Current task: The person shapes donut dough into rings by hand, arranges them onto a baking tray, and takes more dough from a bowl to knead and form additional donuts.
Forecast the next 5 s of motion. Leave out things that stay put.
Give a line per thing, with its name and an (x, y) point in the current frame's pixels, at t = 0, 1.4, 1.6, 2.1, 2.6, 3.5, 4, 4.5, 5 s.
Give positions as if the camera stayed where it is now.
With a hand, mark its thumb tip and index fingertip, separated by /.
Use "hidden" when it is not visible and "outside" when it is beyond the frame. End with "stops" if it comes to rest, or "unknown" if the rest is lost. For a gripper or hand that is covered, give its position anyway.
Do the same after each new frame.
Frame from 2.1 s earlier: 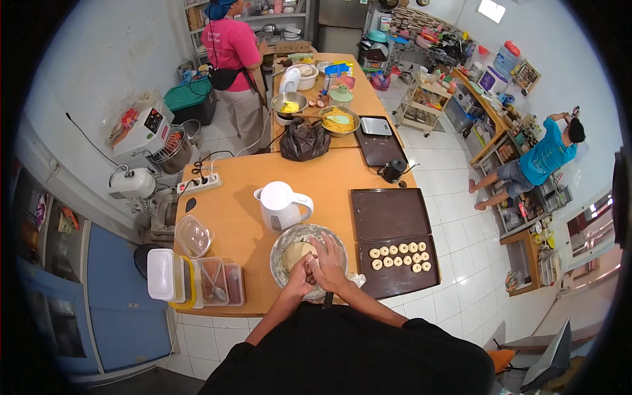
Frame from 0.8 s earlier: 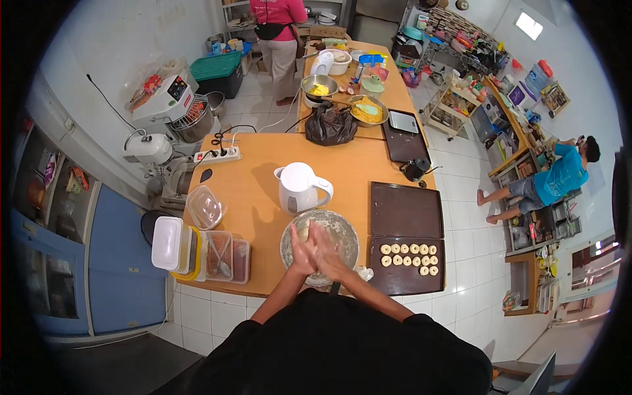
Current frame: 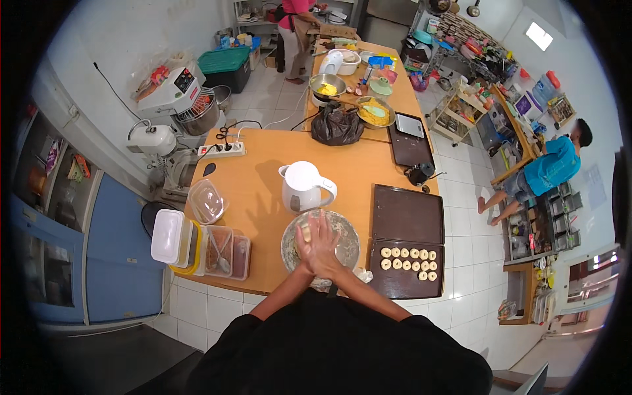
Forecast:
left hand: (291, 226)/(312, 210) (299, 221)/(321, 206) (296, 214)/(322, 201) (309, 223)/(325, 206) (290, 213)/(305, 192) (312, 226)/(329, 213) (297, 217)/(310, 196) (299, 227)/(314, 203) (309, 236)/(304, 187)
right hand: (302, 238)/(315, 211) (320, 229)/(330, 204) (322, 230)/(328, 209) (333, 214)/(343, 195) (321, 218)/(321, 203) (333, 217)/(331, 200) (329, 232)/(324, 211) (324, 245)/(320, 201) (341, 216)/(331, 195)

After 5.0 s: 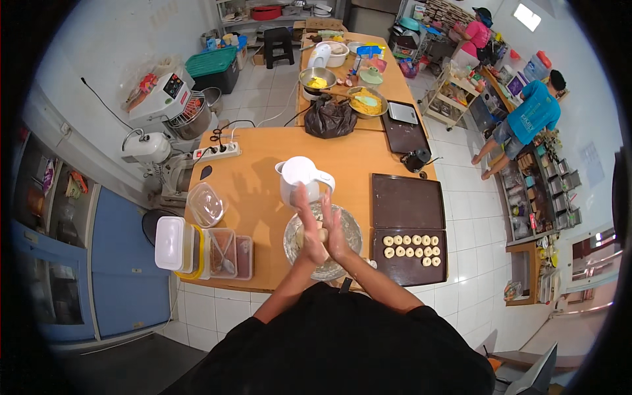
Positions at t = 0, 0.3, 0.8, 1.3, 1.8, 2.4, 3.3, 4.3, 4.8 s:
small piece of donut dough: (323, 235) (328, 240) (332, 245) (335, 250) (342, 246) hidden hidden hidden (342, 242)
left hand: (308, 231)/(298, 183) (305, 230)/(304, 185) (323, 222)/(336, 192) (298, 232)/(312, 196) (315, 237)/(324, 202) (315, 234)/(322, 206) (312, 233)/(326, 213) (302, 228)/(325, 209) (323, 230)/(328, 200)
right hand: (339, 209)/(326, 189) (347, 218)/(329, 195) (329, 222)/(331, 186) (341, 237)/(325, 202) (361, 213)/(339, 187) (337, 229)/(333, 201) (327, 224)/(329, 197) (321, 269)/(315, 229) (338, 232)/(341, 196)

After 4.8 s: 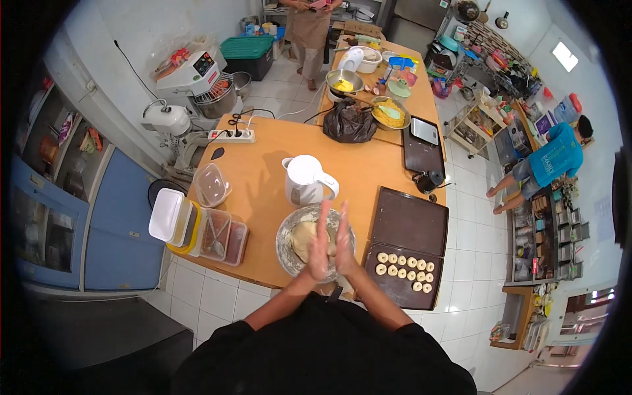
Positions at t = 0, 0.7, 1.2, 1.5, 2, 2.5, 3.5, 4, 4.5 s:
small piece of donut dough: (332, 249) (335, 245) (324, 247) (318, 243) (309, 237) (310, 241) stops
left hand: (315, 233)/(328, 205) (321, 243)/(332, 201) (296, 223)/(314, 191) (292, 216)/(326, 200) (282, 204)/(304, 218) (278, 207)/(307, 218) (281, 207)/(322, 192) stops
right hand: (330, 238)/(342, 203) (360, 221)/(347, 193) (340, 234)/(332, 202) (300, 244)/(306, 205) (351, 246)/(346, 206) (338, 252)/(340, 221) (313, 261)/(319, 234) stops

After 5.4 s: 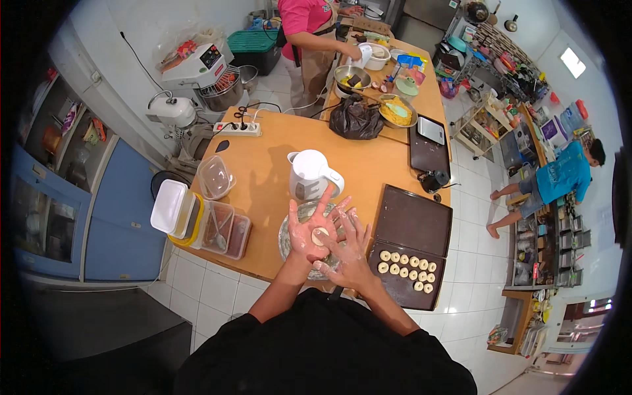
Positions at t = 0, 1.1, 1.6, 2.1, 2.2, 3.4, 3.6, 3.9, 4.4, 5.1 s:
left hand: (289, 199)/(332, 185) (291, 198)/(335, 186) (285, 199)/(331, 185) (287, 200)/(336, 187) (289, 200)/(336, 188) (285, 199)/(334, 187) (287, 200)/(335, 189) (289, 201)/(338, 189) (299, 233)/(327, 189) (303, 205)/(341, 203)
right hand: (312, 261)/(317, 232) (318, 259)/(321, 232) (319, 262)/(319, 236) (324, 256)/(329, 230) (326, 253)/(327, 228) (330, 257)/(328, 241) (331, 262)/(327, 242) (325, 268)/(324, 241) (321, 273)/(322, 240) (333, 277)/(327, 246)

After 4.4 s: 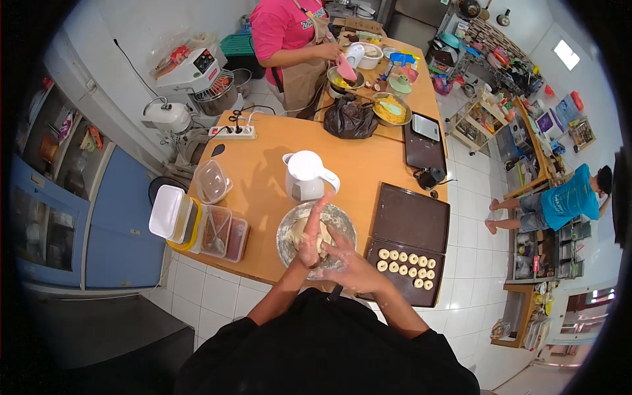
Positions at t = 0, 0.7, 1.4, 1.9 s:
left hand: (296, 233)/(322, 189) (300, 206)/(337, 203) (301, 205)/(341, 203) (304, 206)/(346, 204)
right hand: (320, 272)/(319, 240) (332, 277)/(324, 246) (334, 255)/(330, 246) (333, 251)/(329, 233)

